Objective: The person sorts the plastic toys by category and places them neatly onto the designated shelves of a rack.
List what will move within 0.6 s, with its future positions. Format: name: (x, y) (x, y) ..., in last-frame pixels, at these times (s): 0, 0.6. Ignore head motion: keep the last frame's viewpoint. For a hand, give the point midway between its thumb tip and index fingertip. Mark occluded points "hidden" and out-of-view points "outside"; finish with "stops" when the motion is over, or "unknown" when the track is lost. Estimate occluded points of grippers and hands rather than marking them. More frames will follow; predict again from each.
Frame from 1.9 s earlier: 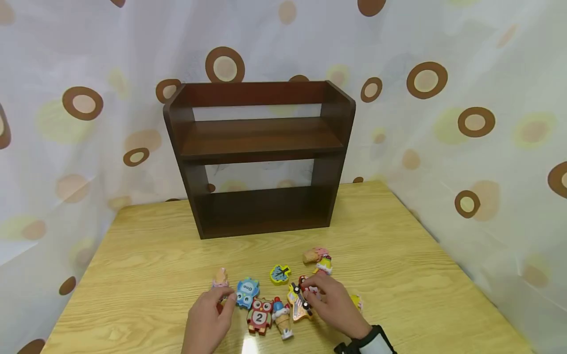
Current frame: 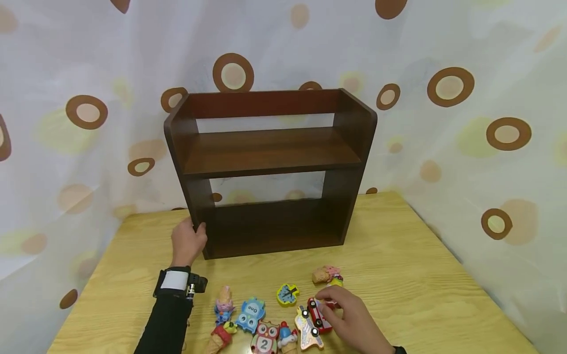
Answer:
dark brown wooden shelf rack: (272, 168) (282, 184)
left hand: (213, 221) (212, 243)

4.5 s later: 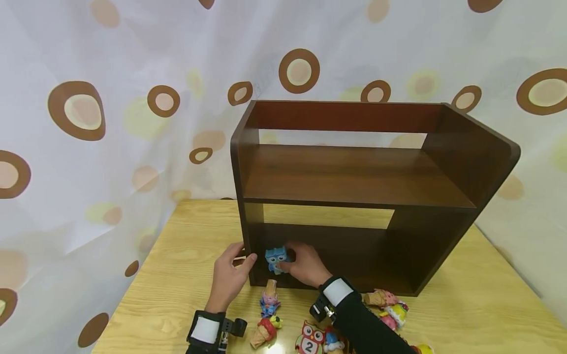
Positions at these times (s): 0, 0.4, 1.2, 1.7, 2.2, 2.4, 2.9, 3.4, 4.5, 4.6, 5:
red owl toy with number 2: (310, 341) (310, 341) (310, 341) (310, 341) (310, 341) (310, 341) (305, 343) (303, 340) (306, 274) (305, 267) (291, 258)
right hand: (287, 253) (283, 255) (277, 254) (274, 253) (294, 288) (301, 320) (307, 333) (301, 333) (306, 264) (306, 258) (296, 250)

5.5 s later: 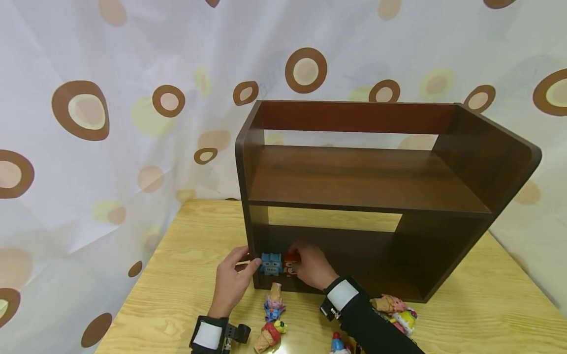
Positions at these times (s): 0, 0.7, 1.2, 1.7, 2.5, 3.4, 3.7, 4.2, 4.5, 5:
yellow toy car: (359, 342) (359, 342) (359, 342) (359, 342) (359, 348) (348, 331) (349, 328) (350, 288) (340, 278) (337, 273)
right hand: (298, 256) (299, 256) (317, 241) (356, 287) (349, 346) (356, 326) (353, 325) (356, 284) (346, 274) (343, 268)

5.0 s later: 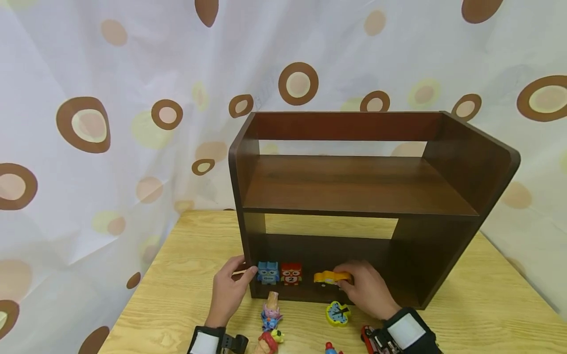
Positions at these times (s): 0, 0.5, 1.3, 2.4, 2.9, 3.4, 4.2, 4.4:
yellow toy car: (332, 278) (323, 277) stops
red and white toy ambulance: (369, 339) hidden hidden (367, 340) (367, 342) (360, 339) (366, 283) (363, 278)
right hand: (339, 274) (329, 274) (326, 274) (370, 323) (369, 338) (358, 330) (366, 278) (363, 274)

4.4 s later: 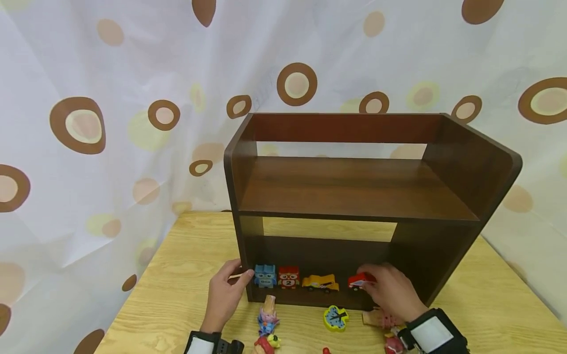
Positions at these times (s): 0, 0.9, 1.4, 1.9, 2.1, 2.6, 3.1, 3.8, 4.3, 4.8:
yellow and blue tree toy: (336, 318) (336, 318) (336, 318) (336, 318) (336, 318) (336, 318) (329, 319) (329, 322) (334, 314) (344, 299)
right hand: (362, 277) (358, 281) (358, 282) (359, 278) (357, 283) (338, 311) (332, 318) (329, 318) (337, 310) (347, 292)

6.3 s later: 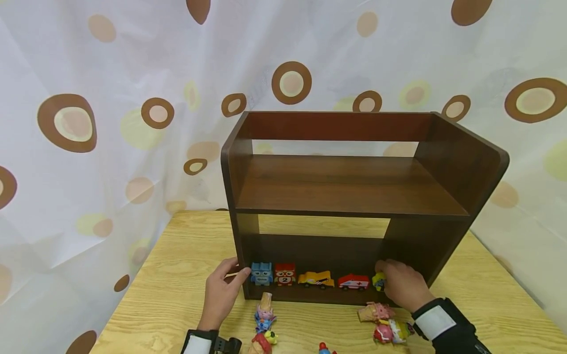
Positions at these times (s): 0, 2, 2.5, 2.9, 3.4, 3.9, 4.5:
ice cream cone toy with blue and white top: (324, 348) (321, 353) (322, 353) (321, 333) (320, 302) (306, 245) (281, 178)
right hand: (383, 275) (317, 353) (315, 349) unknown

